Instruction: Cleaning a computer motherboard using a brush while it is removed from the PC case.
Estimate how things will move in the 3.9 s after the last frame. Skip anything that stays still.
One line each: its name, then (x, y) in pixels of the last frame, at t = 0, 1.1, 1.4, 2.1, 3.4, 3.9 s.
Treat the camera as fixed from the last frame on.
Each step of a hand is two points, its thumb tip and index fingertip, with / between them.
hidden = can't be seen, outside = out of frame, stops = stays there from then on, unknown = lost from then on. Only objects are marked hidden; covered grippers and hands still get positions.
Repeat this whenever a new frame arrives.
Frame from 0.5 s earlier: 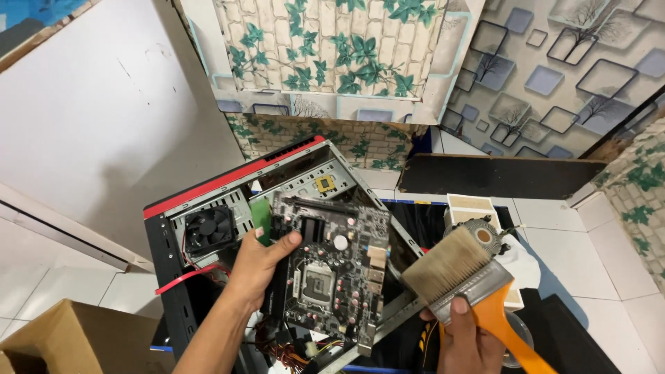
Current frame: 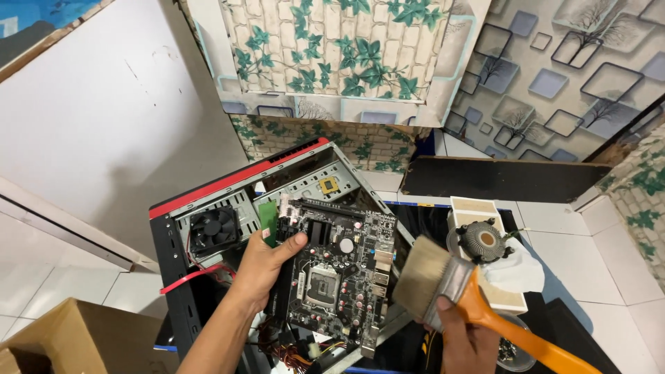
black computer motherboard: (334, 270) (335, 271) (337, 270) (339, 269) (282, 215) (283, 216)
paintbrush with orange handle: (459, 291) (457, 286) (479, 288) (451, 266) (459, 280) (442, 274)
left hand: (307, 234)/(301, 229) (307, 235)/(304, 225) (310, 237)/(301, 224) (320, 247)/(307, 236) (252, 216)/(236, 236) (253, 216)/(233, 247)
right hand: (441, 299)/(455, 277) (440, 291)/(444, 274) (472, 293)/(477, 274) (441, 275)/(444, 264) (465, 271)/(461, 270) (457, 269)/(450, 267)

